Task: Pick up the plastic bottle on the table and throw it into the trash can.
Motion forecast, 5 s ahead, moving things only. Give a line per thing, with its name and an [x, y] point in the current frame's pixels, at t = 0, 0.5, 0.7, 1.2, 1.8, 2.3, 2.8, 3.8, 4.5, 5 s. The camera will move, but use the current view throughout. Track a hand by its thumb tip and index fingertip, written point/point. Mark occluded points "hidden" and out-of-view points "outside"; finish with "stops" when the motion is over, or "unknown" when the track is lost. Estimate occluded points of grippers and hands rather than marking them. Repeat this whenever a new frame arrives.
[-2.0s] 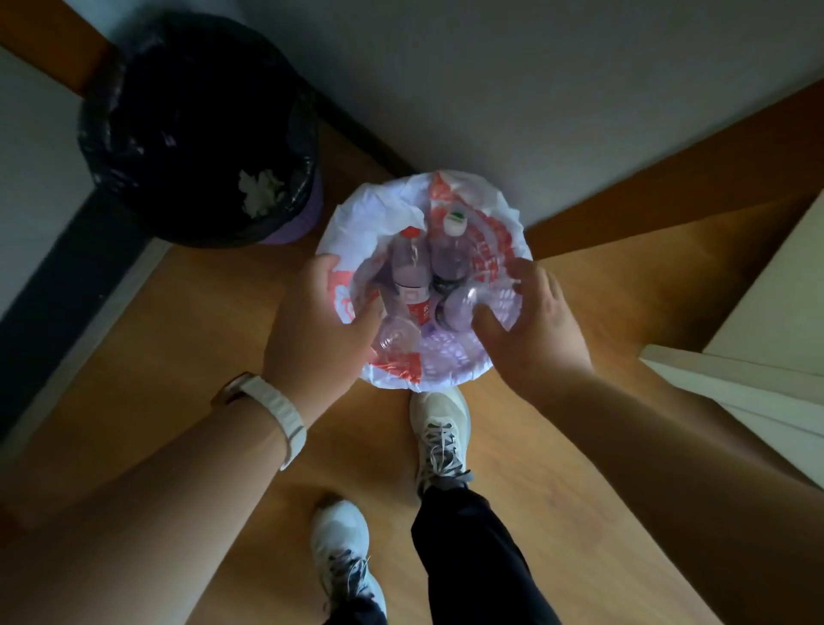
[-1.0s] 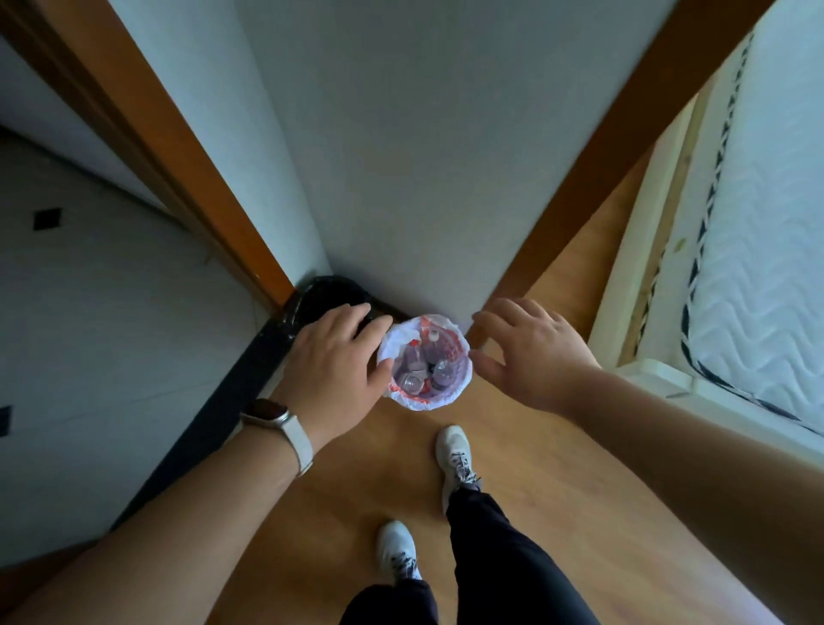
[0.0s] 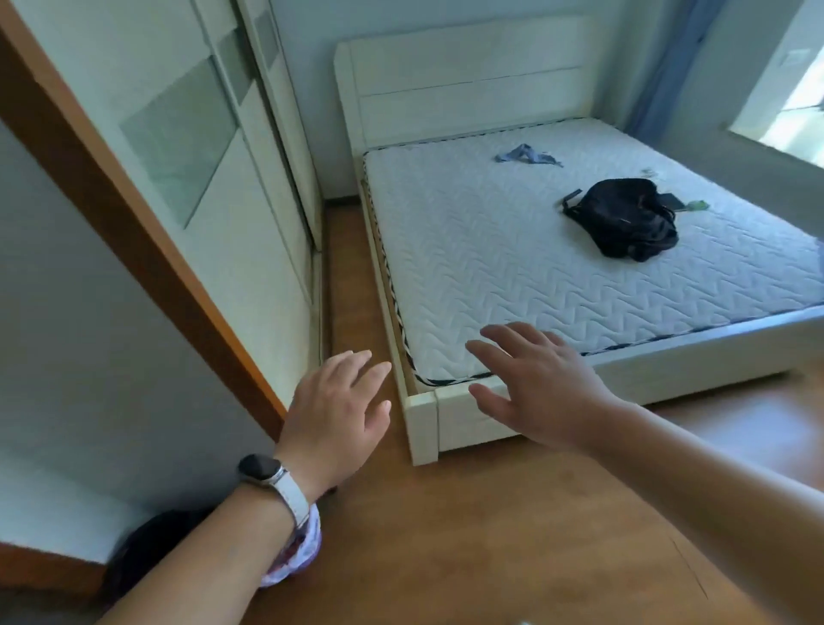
left hand: [383, 403]/[381, 372] [690, 352]/[694, 323] [783, 345]/[783, 320] outside outside outside outside outside outside outside
right hand: [476, 389]/[477, 355] [796, 372]/[794, 342] outside outside outside outside outside outside outside outside

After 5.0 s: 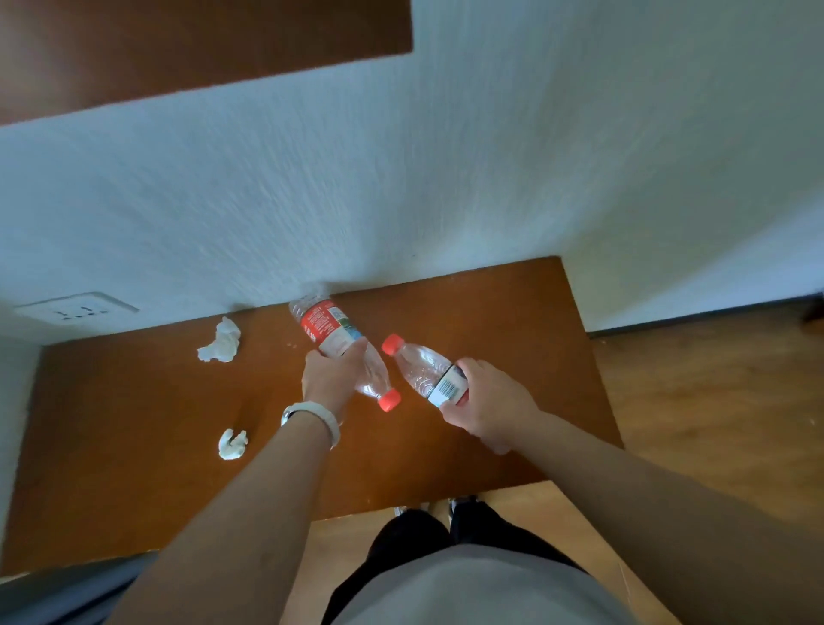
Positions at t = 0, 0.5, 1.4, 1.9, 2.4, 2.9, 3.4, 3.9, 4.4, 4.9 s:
clear plastic bottle with red label and red cap: [341, 345] [361, 346] [632, 408] outside outside outside outside outside outside outside
clear plastic bottle with red cap and barcode label: [435, 379] [474, 396] [765, 568] outside outside outside outside outside hidden outside
left hand: [366, 341]/[338, 350] [381, 359]/[355, 339] [656, 493]/[636, 392] outside outside outside outside unknown
right hand: [442, 406]/[454, 377] [456, 423]/[485, 393] [740, 594]/[806, 592] outside outside outside unknown

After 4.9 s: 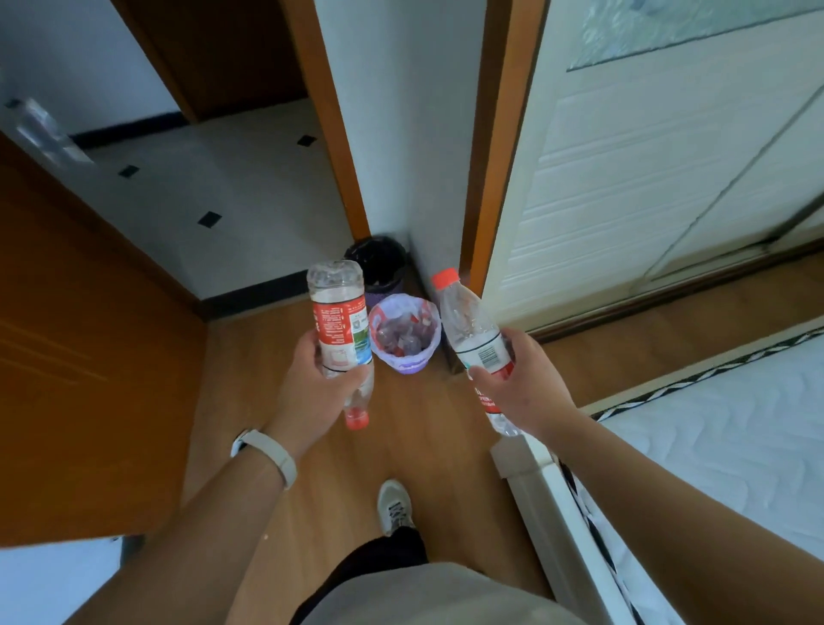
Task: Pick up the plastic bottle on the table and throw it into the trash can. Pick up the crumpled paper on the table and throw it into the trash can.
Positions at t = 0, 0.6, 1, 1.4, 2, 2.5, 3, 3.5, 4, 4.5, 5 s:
clear plastic bottle with red label and red cap: [342, 338] [328, 267] [348, 252] [358, 265] [390, 307] [395, 325] [395, 325] [395, 325] [395, 325] [395, 325] hidden
clear plastic bottle with red cap and barcode label: [479, 352] [421, 275] [414, 252] [403, 265] [415, 311] [415, 327] [415, 327] [415, 327] [415, 327] [415, 327] hidden
left hand: [369, 368]/[342, 334] [343, 279]/[329, 263] [363, 256]/[351, 244] [371, 266]/[354, 258] [398, 312]/[387, 301] [389, 311]/[381, 303] [350, 263]/[349, 252] [296, 233]/[292, 217] [257, 233]/[238, 216] [114, 433]/[74, 434] outside
right hand: [468, 369]/[488, 339] [405, 278]/[425, 259] [405, 252]/[417, 241] [392, 266]/[406, 256] [408, 315]/[420, 304] [408, 312]/[415, 305] [365, 258]/[375, 256] [329, 213]/[338, 210] [288, 209]/[276, 199] [136, 363]/[93, 356] outside

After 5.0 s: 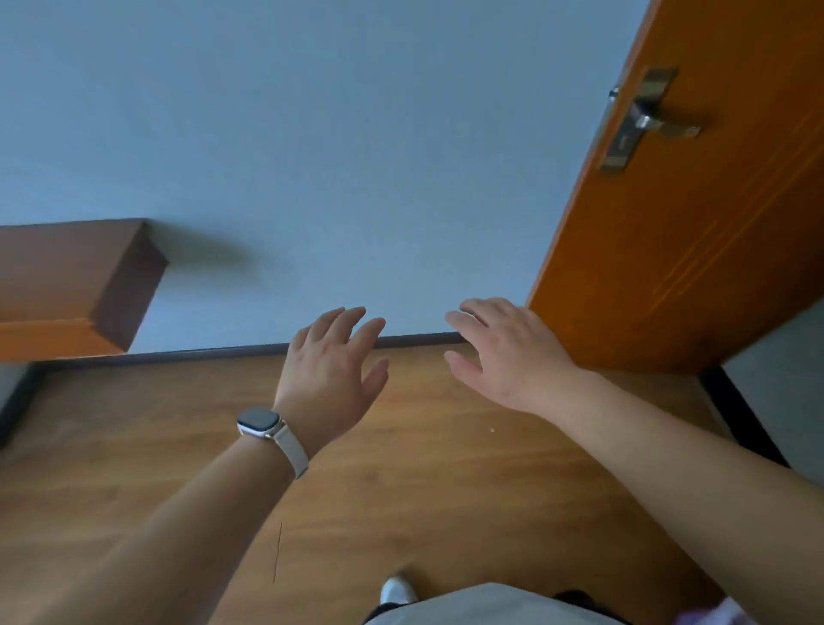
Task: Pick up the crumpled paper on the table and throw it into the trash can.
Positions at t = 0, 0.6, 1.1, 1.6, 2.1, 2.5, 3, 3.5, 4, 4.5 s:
left hand: [380, 361]/[372, 327] [103, 394]/[79, 364] [27, 303]/outside outside outside outside outside outside outside outside
right hand: [447, 350]/[447, 315] [152, 351]/[170, 330] [71, 263]/[79, 260] outside outside outside outside outside outside outside

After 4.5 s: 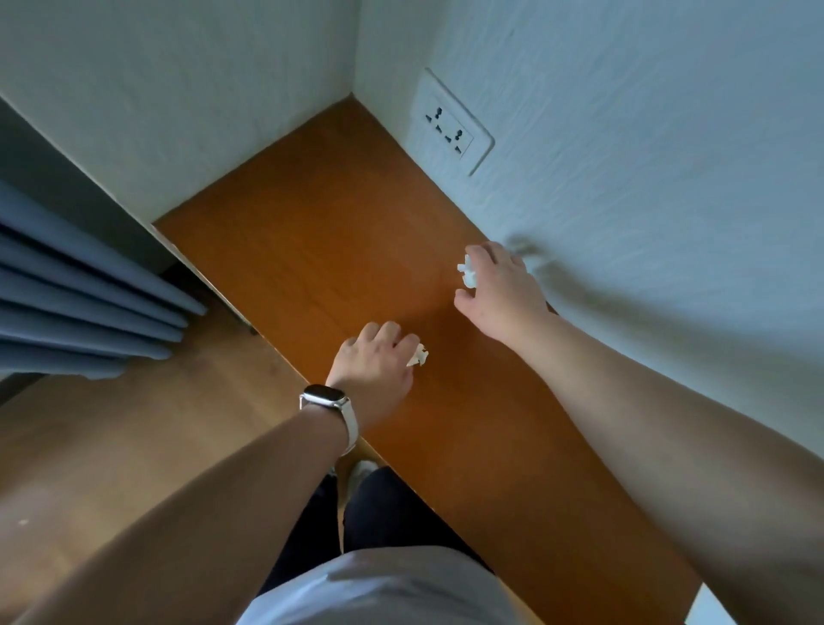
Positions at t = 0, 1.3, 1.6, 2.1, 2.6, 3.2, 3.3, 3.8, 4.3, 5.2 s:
small crumpled white paper ball: [417, 356] [548, 372] [723, 550] outside outside outside outside outside outside outside
larger crumpled white tissue: [469, 271] [636, 411] outside outside outside outside outside outside outside outside
left hand: [411, 355]/[416, 331] [553, 394]/[559, 357] [733, 584]/[748, 542] outside outside outside outside outside outside outside
right hand: [463, 289]/[470, 254] [637, 422]/[646, 394] outside outside outside outside outside outside outside outside

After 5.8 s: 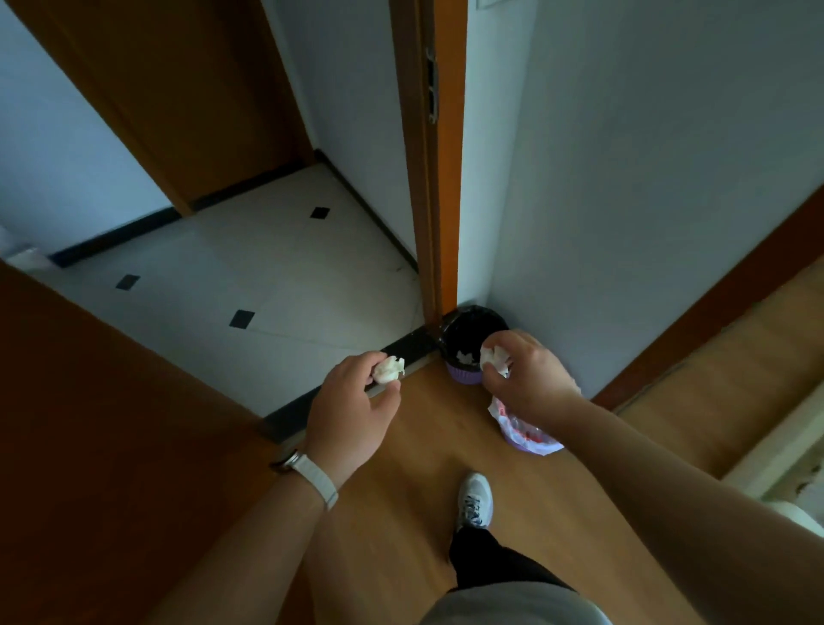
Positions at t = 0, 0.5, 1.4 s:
small crumpled white paper ball: [388, 370] [438, 257] [455, 291]
larger crumpled white tissue: [496, 360] [522, 265] [505, 303]
left hand: [397, 383]/[390, 358] [442, 266]/[438, 252] [455, 294]/[457, 290]
right hand: [487, 365]/[485, 345] [515, 272]/[515, 256] [500, 303]/[504, 298]

